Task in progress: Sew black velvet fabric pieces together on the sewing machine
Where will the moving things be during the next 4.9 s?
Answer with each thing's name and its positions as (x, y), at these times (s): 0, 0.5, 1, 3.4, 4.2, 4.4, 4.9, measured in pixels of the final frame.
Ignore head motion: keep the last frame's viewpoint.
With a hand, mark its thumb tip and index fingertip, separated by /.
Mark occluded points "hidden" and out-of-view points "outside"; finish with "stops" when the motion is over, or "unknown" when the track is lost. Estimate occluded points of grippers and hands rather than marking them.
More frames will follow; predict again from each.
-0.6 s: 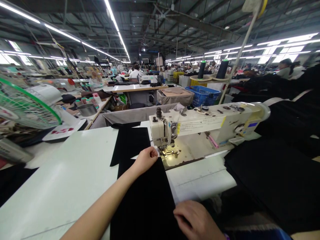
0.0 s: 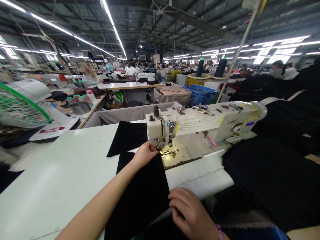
black velvet fabric piece: (140, 193) (138, 178) (136, 156) (124, 144) stops
black velvet fabric piece: hidden hidden hidden (147, 186) (150, 203) (150, 188) (152, 193)
left hand: (154, 151)/(154, 150) (156, 210)/(171, 201) (157, 174)/(162, 170) (136, 127)/(125, 138) unknown
right hand: (179, 207)/(168, 209) (174, 198)/(165, 197) (166, 169)/(161, 169) (193, 142)/(192, 150) (180, 185)/(177, 187) (174, 166)/(173, 167) (173, 165)/(174, 165)

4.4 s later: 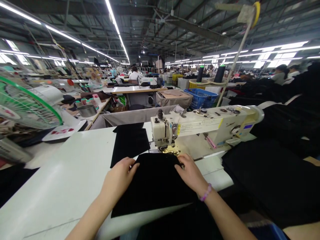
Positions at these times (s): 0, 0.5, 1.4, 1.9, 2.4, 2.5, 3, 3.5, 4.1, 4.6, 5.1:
black velvet fabric piece: (155, 185) (157, 189) (159, 201) (155, 195) (149, 192) (139, 190) (144, 202) (144, 190) (144, 177) (141, 159) (138, 144)
left hand: (137, 165)/(134, 172) (136, 167)/(137, 166) (131, 174)/(128, 177) (127, 174)/(118, 175) (128, 164)/(117, 164) (133, 154)/(126, 154) (157, 160)/(157, 160) (158, 153)/(157, 151) (164, 203)/(174, 200) (162, 173)/(168, 171) (158, 158)/(163, 156)
right hand: (177, 165)/(175, 166) (176, 163)/(177, 164) (189, 170)/(191, 165) (185, 163)/(186, 164) (184, 166)/(189, 164) (181, 179)/(184, 175) (183, 212)/(175, 215) (181, 201)/(172, 203) (178, 194)/(168, 194) (169, 170)/(165, 170) (170, 159)/(167, 158)

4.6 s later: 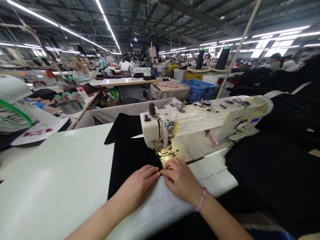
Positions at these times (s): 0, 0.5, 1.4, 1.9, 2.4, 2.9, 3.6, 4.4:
black velvet fabric piece: (131, 163) (128, 146) (118, 144) stops
black velvet fabric piece: hidden hidden (252, 166) (168, 225) (144, 150) (150, 225) (149, 205) (152, 219)
left hand: (157, 181)/(164, 177) (152, 162)/(158, 158) (152, 185)/(158, 168) (135, 163)/(129, 153) unknown
right hand: (166, 175)/(160, 176) (167, 163)/(162, 162) (246, 178)/(248, 180) (234, 227)/(181, 181) unknown

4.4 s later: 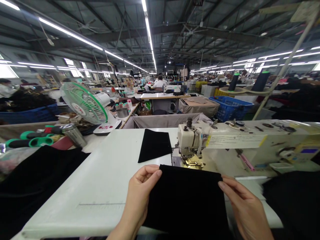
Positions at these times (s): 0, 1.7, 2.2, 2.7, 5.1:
black velvet fabric piece: (186, 202) (183, 193) (173, 200) (174, 191) (157, 146)
left hand: (162, 171)/(159, 173) (155, 158)/(147, 158) (184, 166)/(183, 165) (181, 159)/(181, 158) (203, 218)/(207, 179)
right hand: (220, 183)/(221, 179) (216, 193)/(218, 187) (206, 231)/(196, 230) (209, 219)/(198, 216) (247, 214)/(249, 222)

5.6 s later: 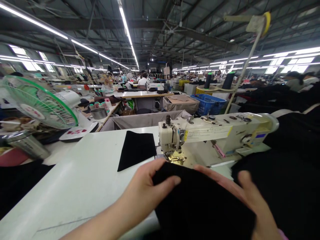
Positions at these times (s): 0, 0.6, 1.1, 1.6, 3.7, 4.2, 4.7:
black velvet fabric piece: (200, 203) (182, 186) (164, 199) (160, 188) (166, 191) (165, 191) (138, 199)
right hand: (209, 193)/(192, 188) (251, 176)/(228, 166) (186, 186)/(184, 189) (181, 168)/(177, 167) (199, 167)/(199, 169) (197, 166)/(198, 169) (184, 223)/(182, 222)

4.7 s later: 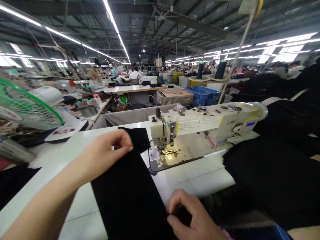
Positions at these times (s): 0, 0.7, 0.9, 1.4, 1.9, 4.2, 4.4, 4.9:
black velvet fabric piece: (127, 197) (145, 190) (144, 188) (144, 175) (142, 158) (119, 139) stops
black velvet fabric piece: hidden hidden hidden hidden hidden (179, 191) (167, 187) (171, 238)
right hand: (175, 215)/(172, 214) (182, 203)/(172, 204) (181, 202)/(170, 202) (178, 195)/(168, 192) (168, 170)/(163, 171) (227, 176)/(194, 150) (185, 152)/(180, 150) unknown

